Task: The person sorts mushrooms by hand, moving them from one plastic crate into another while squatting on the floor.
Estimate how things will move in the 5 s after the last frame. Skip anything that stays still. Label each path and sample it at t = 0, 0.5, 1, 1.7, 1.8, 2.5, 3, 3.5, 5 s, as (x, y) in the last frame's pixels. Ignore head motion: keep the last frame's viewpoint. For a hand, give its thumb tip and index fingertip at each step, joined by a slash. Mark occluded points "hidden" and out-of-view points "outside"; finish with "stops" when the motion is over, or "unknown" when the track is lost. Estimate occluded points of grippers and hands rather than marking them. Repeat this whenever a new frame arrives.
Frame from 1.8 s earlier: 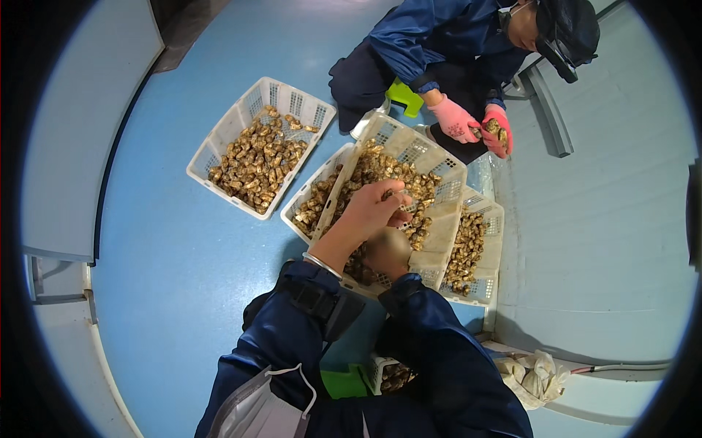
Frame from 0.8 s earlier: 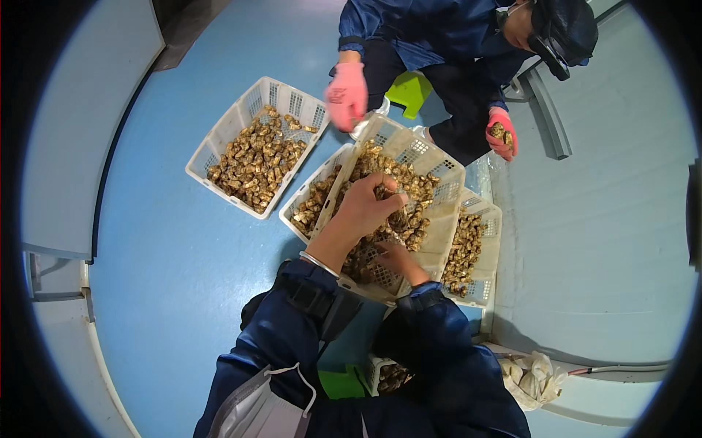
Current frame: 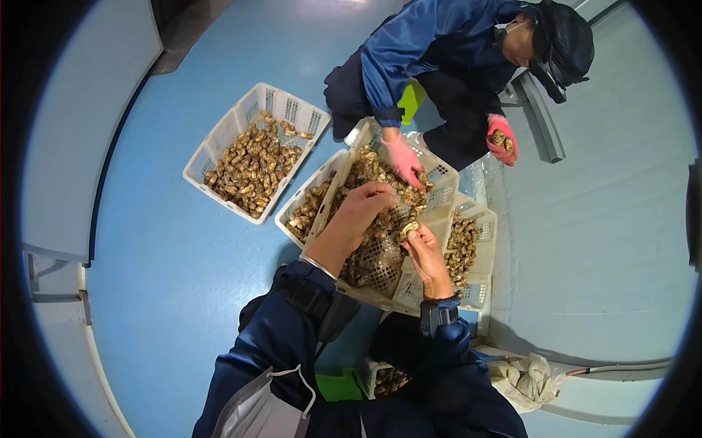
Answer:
handful of brown mushrooms: (382, 204) (368, 205) (366, 198) (381, 203) (379, 202) (368, 200) (352, 196) (356, 197) (358, 191)
small brown mushroom: (410, 229) (488, 254) hidden hidden hidden hidden hidden hidden hidden
thick brown mushroom: hidden hidden hidden (424, 230) (429, 228) (460, 218) hidden hidden hidden
left hand: (397, 196)/(397, 192) (374, 178)/(377, 176) (369, 170)/(375, 172) (396, 202)/(393, 197) (396, 202)/(393, 198) (380, 185)/(378, 179) (363, 173)/(364, 169) (365, 178)/(364, 175) (379, 186)/(372, 174)
right hand: (410, 230)/(406, 229) (471, 233)/(460, 229) (369, 257)/(368, 249) (434, 221)/(429, 219) (436, 219)/(431, 214) (472, 216)/(463, 213) (388, 231)/(387, 234) (380, 232)/(383, 240) (388, 216)/(389, 215)

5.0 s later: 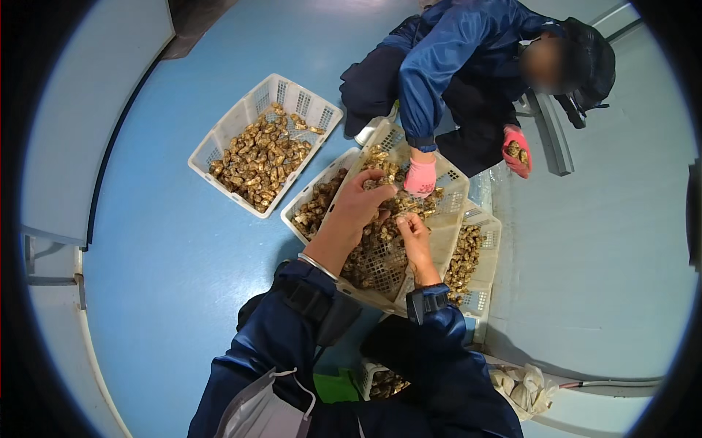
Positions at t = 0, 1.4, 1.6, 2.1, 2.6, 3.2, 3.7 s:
small brown mushroom: hidden (390, 238) (389, 236) (472, 241) hidden hidden hidden
right hand: (399, 219)/(400, 218) (398, 237)/(394, 231) (396, 235)/(391, 235) (478, 245)/(467, 238) (384, 233)/(390, 220) (412, 239)/(409, 231) (416, 230)/(413, 231)

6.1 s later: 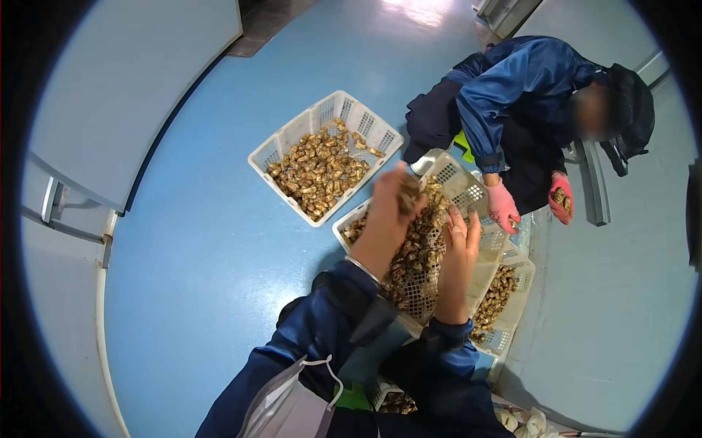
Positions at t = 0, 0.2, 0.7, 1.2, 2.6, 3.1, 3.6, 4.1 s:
handful of brown mushrooms: (407, 197) (348, 172) hidden hidden hidden hidden hidden hidden
handful of brown mushrooms: hidden hidden hidden hidden (451, 227) (451, 243) (451, 243) (442, 218)
white-tipped brown mushroom: hidden hidden hidden hidden (444, 271) (467, 255) (467, 261) hidden
left hand: (405, 174)/(410, 175) (366, 167)/(373, 171) (401, 177)/(401, 180) (426, 188)/(423, 184) (458, 236)/(453, 226) (461, 256)/(455, 245) (459, 255)/(454, 245) (457, 220)/(452, 209)
right hand: (462, 227)/(473, 211) (461, 240)/(467, 228) (410, 246)/(417, 238) (425, 250)/(426, 248) (447, 265)/(443, 261) (466, 260)/(469, 245) (466, 263)/(467, 255) (440, 241)/(445, 228)

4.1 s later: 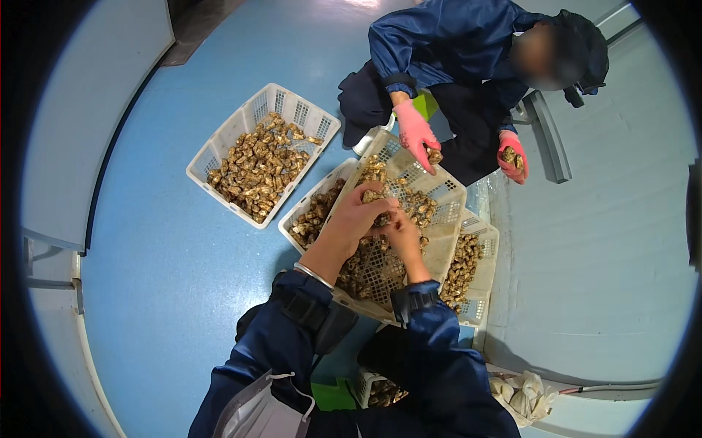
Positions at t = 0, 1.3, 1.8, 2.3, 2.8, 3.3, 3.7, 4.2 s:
handful of brown mushrooms: (375, 201) (377, 208) (388, 208) (381, 207) (375, 207) (373, 207) (384, 208) (379, 199)
left hand: (391, 201)/(386, 190) (388, 214)/(380, 199) (391, 213)/(381, 198) (392, 214)/(385, 200) (389, 210)/(380, 196) (388, 212)/(377, 197) (398, 216)/(385, 200) (396, 189)/(387, 185)
right hand: (384, 224)/(387, 209) (475, 241)/(468, 239) (379, 247)/(388, 248) (418, 238)/(413, 241) (400, 237)/(405, 228) (399, 234)/(399, 241) (405, 238)/(401, 240) (374, 228)/(373, 223)

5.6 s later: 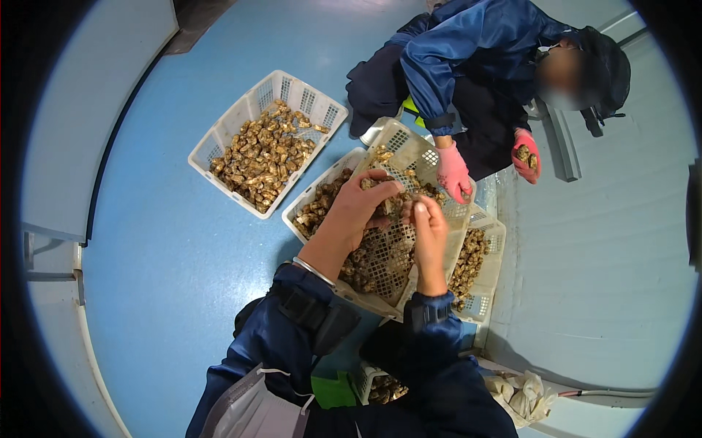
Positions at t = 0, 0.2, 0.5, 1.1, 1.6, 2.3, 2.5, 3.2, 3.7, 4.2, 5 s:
handful of brown mushrooms: (382, 197) (391, 197) (377, 197) (387, 198) (381, 192) (387, 194) (397, 198) (278, 152) hidden hidden hidden
left hand: (401, 185)/(389, 178) (409, 185)/(398, 176) (401, 186)/(389, 178) (406, 184)/(393, 177) (400, 176)/(389, 172) (405, 178)/(396, 174) (393, 168)/(395, 168) (282, 145)/(296, 144) (377, 171)/(379, 168) (375, 168)/(379, 163) (372, 167)/(376, 163)
right hand: (406, 208)/(409, 197) (384, 217)/(391, 205) (389, 222)/(392, 219) (413, 204)/(418, 188) (387, 231)/(382, 224) (418, 212)/(420, 201) (419, 200)/(426, 182) (375, 231)/(377, 217) (398, 227)/(391, 233) (463, 246)/(458, 237) (400, 235)/(408, 220)

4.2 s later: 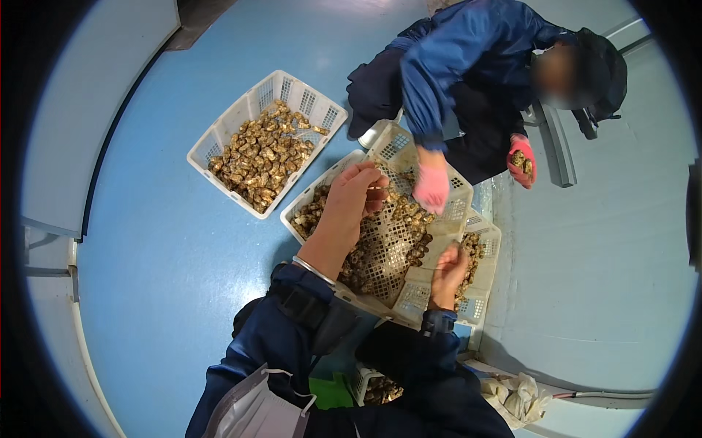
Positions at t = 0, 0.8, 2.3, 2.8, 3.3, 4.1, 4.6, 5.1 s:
handful of brown mushrooms: hidden (377, 190) (382, 200) (390, 211) (398, 201) (384, 203) (384, 200) (387, 205)
small brown mushroom: hidden hidden hidden hidden hidden (404, 224) (493, 261) hidden
left hand: (375, 170)/(378, 165) (372, 169)/(375, 165) (386, 182)/(384, 173) (397, 217)/(391, 193) (412, 198)/(401, 180) (395, 188)/(389, 178) (389, 186)/(387, 181) (393, 187)/(391, 185)
right hand: (457, 248)/(452, 240) (395, 236)/(404, 223) (361, 263)/(362, 252) (411, 226)/(404, 218) (355, 247)/(352, 234) (398, 230)/(400, 228) (487, 257)/(481, 251) (369, 259)/(384, 259)

